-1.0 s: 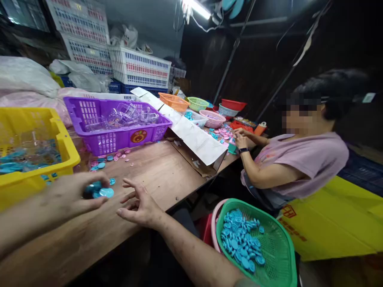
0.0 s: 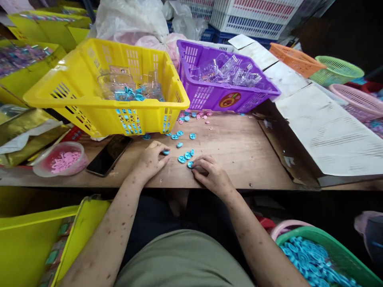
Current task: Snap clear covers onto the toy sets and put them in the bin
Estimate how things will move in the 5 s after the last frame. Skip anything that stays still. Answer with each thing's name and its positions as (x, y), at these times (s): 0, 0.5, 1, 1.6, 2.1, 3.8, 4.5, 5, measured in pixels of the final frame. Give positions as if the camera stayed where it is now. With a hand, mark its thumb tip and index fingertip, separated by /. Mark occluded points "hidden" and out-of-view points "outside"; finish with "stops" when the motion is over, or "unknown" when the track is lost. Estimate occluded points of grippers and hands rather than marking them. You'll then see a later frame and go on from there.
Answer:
left hand: (167, 156)/(170, 151) (172, 148)/(176, 144) (172, 148)/(177, 143) (173, 155)/(172, 157) (174, 158)/(172, 158) (210, 192)/(217, 180) (188, 156)/(190, 155) (185, 154)/(189, 153)
right hand: (194, 170)/(192, 170) (193, 152)/(189, 150) (194, 153)/(190, 148) (195, 160)/(189, 156) (195, 166)/(189, 162) unknown

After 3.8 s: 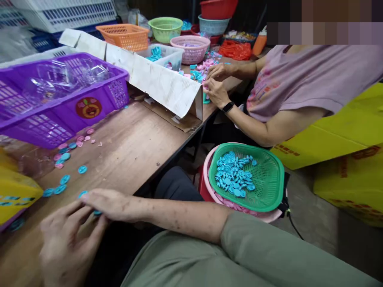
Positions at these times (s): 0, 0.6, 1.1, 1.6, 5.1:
handful of blue plastic discs: (87, 199) (94, 190) (86, 194) (81, 189) hidden
left hand: (105, 218)/(99, 204) (94, 191)/(96, 188) (88, 194)/(92, 188) (77, 194)/(77, 194) unknown

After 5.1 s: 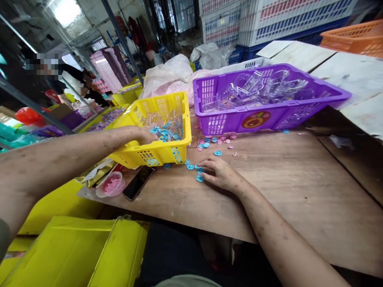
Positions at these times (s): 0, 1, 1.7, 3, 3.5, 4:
blue plastic disc: (199, 178) (203, 178) (202, 176) outside hidden hidden
right hand: (201, 174)/(196, 167) (202, 180)/(201, 166) (202, 180)/(200, 165) outside unknown

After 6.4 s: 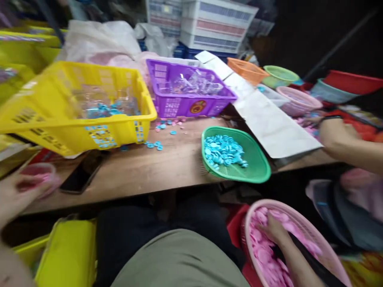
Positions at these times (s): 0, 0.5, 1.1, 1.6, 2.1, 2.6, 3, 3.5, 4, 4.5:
handful of pink plastic shells: (261, 219) (272, 220) (205, 189) (174, 157) (174, 151) stops
pink oval plastic shell: hidden hidden hidden hidden (182, 159) (185, 167) (173, 172) (169, 170) (172, 177) (173, 180)
right hand: (255, 218)/(258, 212) (272, 218)/(276, 216) (205, 191)/(205, 181) (167, 160)/(168, 153) (171, 156)/(176, 160) (178, 167)/(177, 168) (170, 174)/(175, 175) (169, 175)/(170, 176) (169, 186)/(172, 183) (171, 190)/(172, 186)

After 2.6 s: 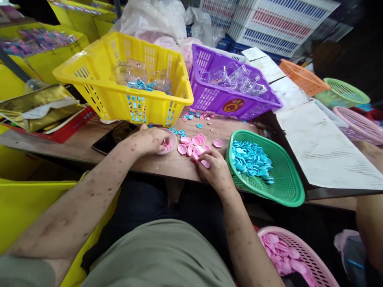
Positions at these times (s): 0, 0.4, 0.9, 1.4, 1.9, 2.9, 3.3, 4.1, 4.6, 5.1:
pink oval plastic shell: (205, 163) (193, 164) (189, 161) (192, 169) (192, 172) (191, 173) (192, 170) (184, 160) stops
pink oval plastic shell: hidden hidden hidden hidden (207, 158) hidden hidden (193, 154) (198, 161) (194, 164)
left hand: (162, 146)/(165, 147) (160, 147)/(163, 147) (160, 145)/(161, 146) (179, 160)/(185, 159) (180, 165)/(186, 165) (186, 168)/(194, 168) (186, 168)/(195, 167) (163, 145)/(162, 143) (166, 145)/(167, 145) (164, 147)/(164, 148)
right hand: (198, 161)/(197, 161) (190, 165)/(194, 167) (188, 166)/(189, 167) (188, 176)/(191, 174) (189, 180)/(191, 177) (191, 179)/(191, 176) (191, 176)/(191, 173) (189, 158)/(188, 153) (194, 164)/(192, 160) (191, 170)/(189, 167)

